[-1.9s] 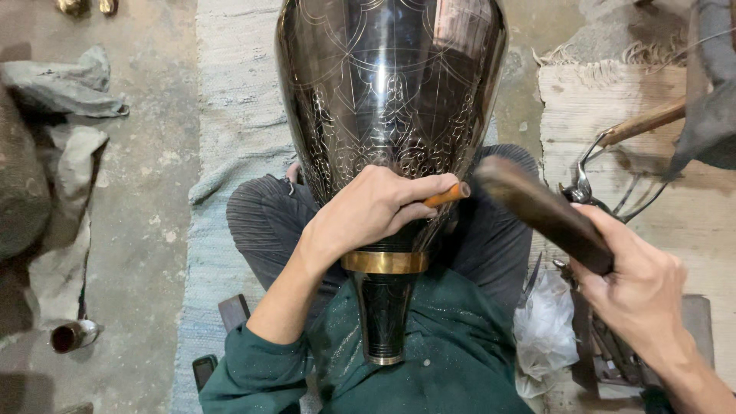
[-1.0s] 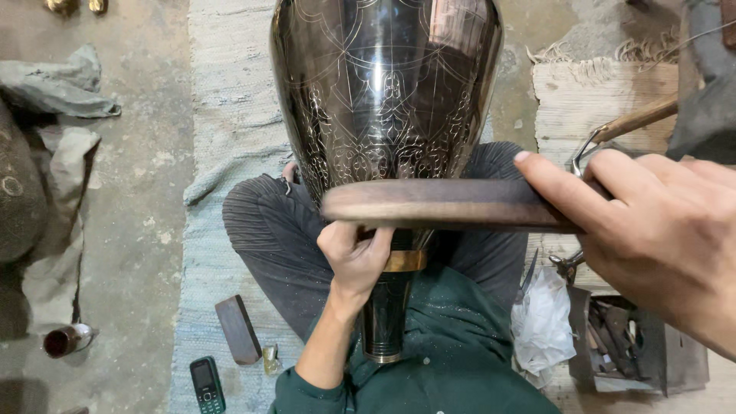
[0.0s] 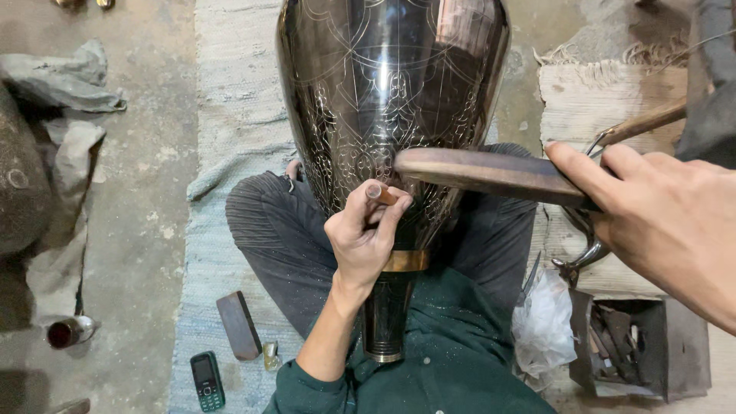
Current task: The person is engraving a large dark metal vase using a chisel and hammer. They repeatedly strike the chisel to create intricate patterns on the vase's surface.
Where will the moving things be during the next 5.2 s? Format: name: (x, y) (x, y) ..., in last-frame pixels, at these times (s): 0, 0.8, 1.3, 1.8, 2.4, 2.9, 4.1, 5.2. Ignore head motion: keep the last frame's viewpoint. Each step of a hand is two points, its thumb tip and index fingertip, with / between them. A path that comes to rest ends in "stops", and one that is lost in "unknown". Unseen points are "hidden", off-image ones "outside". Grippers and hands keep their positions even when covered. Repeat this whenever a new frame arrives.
orange-handled chisel: (384, 195) (410, 191) (427, 188) (462, 202) (458, 172) (473, 186) (390, 201) (442, 189)
flat wooden striking stick: (506, 177) (489, 192) (585, 189) (522, 237) (544, 246) (507, 243) (537, 202) (499, 197)
left hand: (400, 198)/(382, 182) (407, 204)/(397, 201) (434, 207)/(435, 180) (448, 215)/(473, 190) (452, 200)/(480, 166) (458, 204)/(494, 168) (411, 198)/(385, 189) (415, 201)/(404, 186)
right hand: (585, 208)/(551, 146) (584, 208)/(549, 150) (600, 244)/(595, 184) (539, 268)/(562, 234) (513, 278)/(537, 252) (502, 282)/(521, 245) (575, 226)/(552, 178) (597, 212)/(559, 156)

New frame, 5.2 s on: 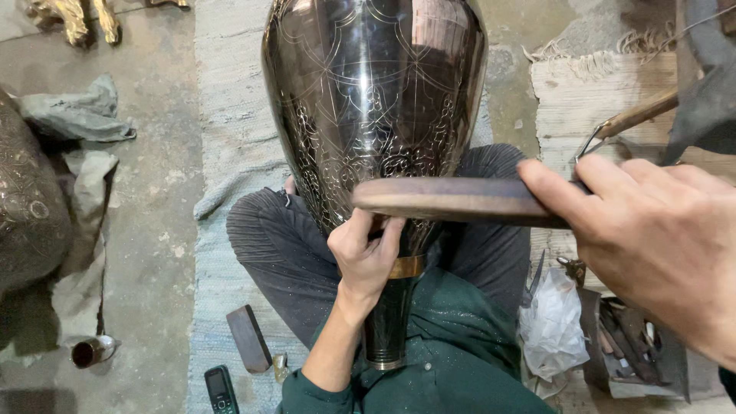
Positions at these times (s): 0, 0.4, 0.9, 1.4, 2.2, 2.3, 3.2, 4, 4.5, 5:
orange-handled chisel: (423, 197) (443, 191) (456, 205) (463, 213) (376, 163) (377, 161) (396, 163) (408, 179) (410, 188) (425, 185)
flat wooden striking stick: (477, 201) (543, 208) (537, 239) (571, 260) (499, 222) (509, 205) (492, 151) (515, 181) (501, 192) (560, 186)
left hand: (400, 209)/(387, 195) (436, 211)/(451, 182) (441, 219)/(460, 194) (443, 232)/(469, 209) (391, 181)/(376, 143) (392, 180)/(379, 140) (397, 185)/(398, 147) (407, 201)/(414, 160) (406, 205)/(418, 163) (408, 204)/(429, 170)
right hand: (576, 212)/(531, 158) (566, 249)/(578, 206) (526, 280)/(550, 248) (520, 292)/(544, 272) (517, 268)/(522, 216) (524, 254)/(527, 200) (546, 187)/(536, 114) (548, 211)/(541, 156) (540, 209)/(552, 158) (536, 212)/(556, 167)

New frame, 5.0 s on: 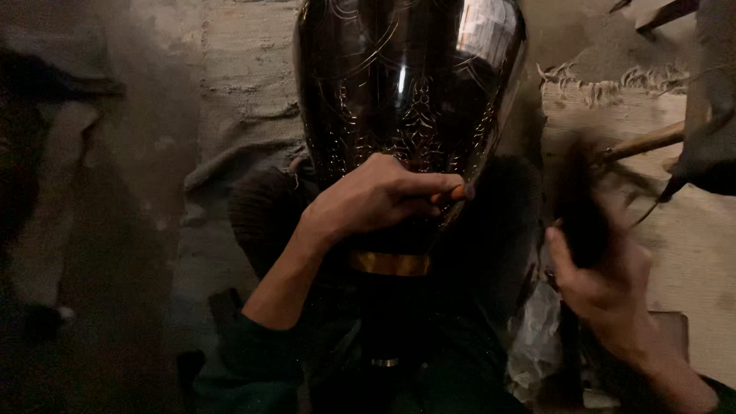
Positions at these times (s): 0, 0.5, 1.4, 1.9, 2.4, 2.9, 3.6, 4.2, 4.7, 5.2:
orange-handled chisel: (453, 193) (422, 171) (441, 190) (415, 170) (400, 164) (403, 170) (399, 186) (400, 188) (406, 181) (406, 190)
flat wooden striking stick: (581, 209) (525, 199) (594, 189) (535, 200) (536, 150) (496, 138) (487, 161) (482, 157) (517, 167) (492, 171)
left hand: (432, 211)/(460, 180) (421, 196)/(429, 155) (428, 208)/(452, 172) (413, 188)/(423, 154) (410, 181)/(402, 146) (414, 185)/(407, 155) (414, 187)/(401, 171) (414, 192)/(400, 177) (413, 194)/(407, 165) (417, 194)/(408, 176)
right hand: (553, 231)/(581, 191) (556, 235)/(542, 174) (559, 226)/(589, 175) (560, 242)/(568, 189) (592, 208)/(581, 130) (573, 166)/(530, 105) (579, 178)/(529, 119) (556, 209)/(533, 132) (594, 213)/(559, 139) (593, 204)/(536, 142)

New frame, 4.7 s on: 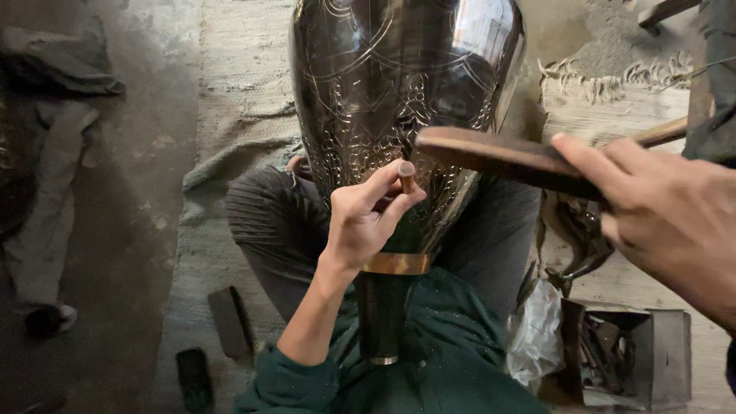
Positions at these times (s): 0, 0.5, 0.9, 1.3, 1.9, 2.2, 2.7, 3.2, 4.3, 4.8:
orange-handled chisel: (407, 178) (407, 188) (400, 186) (368, 179) (420, 173) (439, 177) (417, 183) hidden (408, 179) (409, 190)
flat wooden striking stick: (520, 163) (496, 169) (485, 158) (518, 176) (565, 178) (570, 176) (512, 179) (461, 182) (514, 162) (506, 172)
left hand: (415, 192)/(408, 162) (419, 191)/(409, 174) (414, 192)/(400, 180) (393, 181)/(380, 168) (419, 197)/(429, 158) (431, 202)/(445, 165) (426, 196)/(425, 164) (403, 198)/(389, 190) (417, 190)/(407, 165) (419, 197)/(413, 178)
right hand: (599, 210)/(563, 134) (599, 201)/(542, 139) (562, 207)/(550, 127) (584, 231)/(576, 153) (568, 218)/(589, 162) (578, 216)/(598, 151) (593, 223)/(576, 145) (560, 197)/(506, 136) (603, 208)/(564, 137) (588, 198)/(559, 132)

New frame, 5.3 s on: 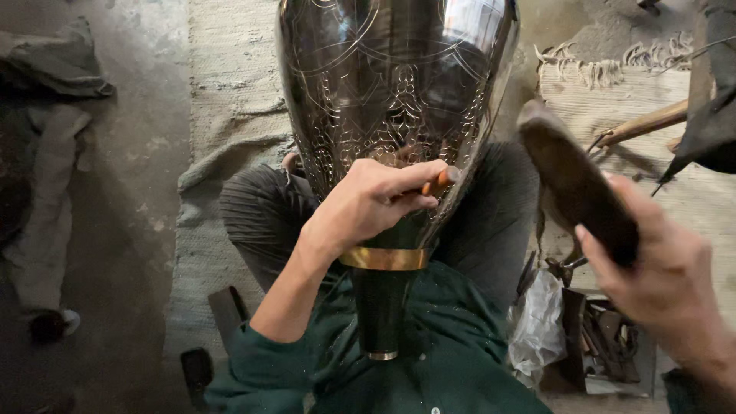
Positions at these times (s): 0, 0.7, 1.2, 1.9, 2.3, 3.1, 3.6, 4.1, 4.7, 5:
orange-handled chisel: (439, 182) (448, 193) (456, 195) (407, 160) (428, 167) (429, 169) (412, 174) (398, 178) (393, 166) (393, 170)
flat wooden striking stick: (578, 184) (543, 224) (545, 224) (546, 166) (538, 176) (533, 177) (519, 162) (480, 155) (521, 154) (516, 126)
left hand: (433, 205)/(450, 170) (438, 212)/(464, 180) (437, 210)/(465, 183) (413, 179)/(414, 139) (428, 189)/(442, 146) (430, 194)/(443, 150) (423, 187)/(417, 157) (410, 188)/(401, 171) (409, 176)/(391, 150) (409, 180)/(395, 154)
right hand: (589, 238)/(593, 177) (575, 256)/(594, 205) (565, 261)/(576, 214) (587, 230)/(588, 155) (589, 218)/(586, 145) (601, 219)/(597, 143) (602, 210)/(563, 133) (586, 190)/(535, 125) (607, 197)/(570, 127) (604, 178)/(564, 107)

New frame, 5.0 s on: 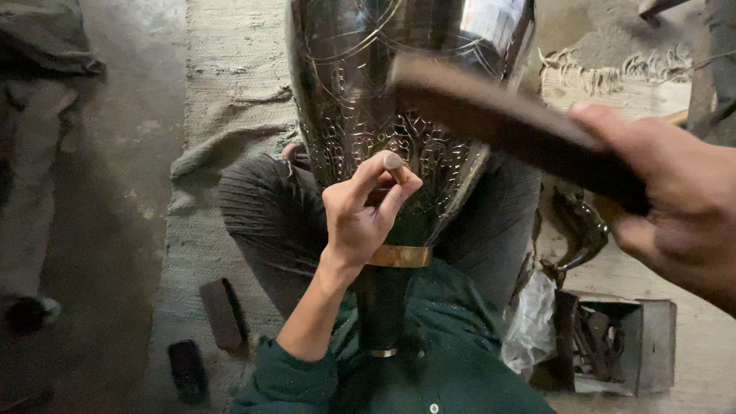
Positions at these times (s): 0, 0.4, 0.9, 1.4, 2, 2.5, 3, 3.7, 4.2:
orange-handled chisel: (397, 170) (405, 183) (411, 180) (443, 181) (449, 193) (420, 190) (432, 198) (450, 221) (458, 212)
flat wooden striking stick: (523, 130) (508, 162) (520, 171) (570, 197) (571, 227) (511, 218) (551, 193) (521, 256) (516, 264)
left hand: (412, 181)/(399, 154) (420, 182)/(408, 168) (423, 188)/(416, 165) (438, 203)/(452, 168) (438, 213)/(464, 182) (423, 212)/(428, 172) (427, 218)/(437, 188) (423, 227)/(468, 210) (436, 229)/(474, 209)
right hand: (609, 184)/(575, 113) (628, 174)/(561, 115) (618, 195)/(567, 131) (588, 245)/(588, 186) (559, 254)/(587, 213) (541, 265)/(540, 211) (576, 235)/(590, 175) (535, 289)/(557, 252) (508, 292)/(532, 260)

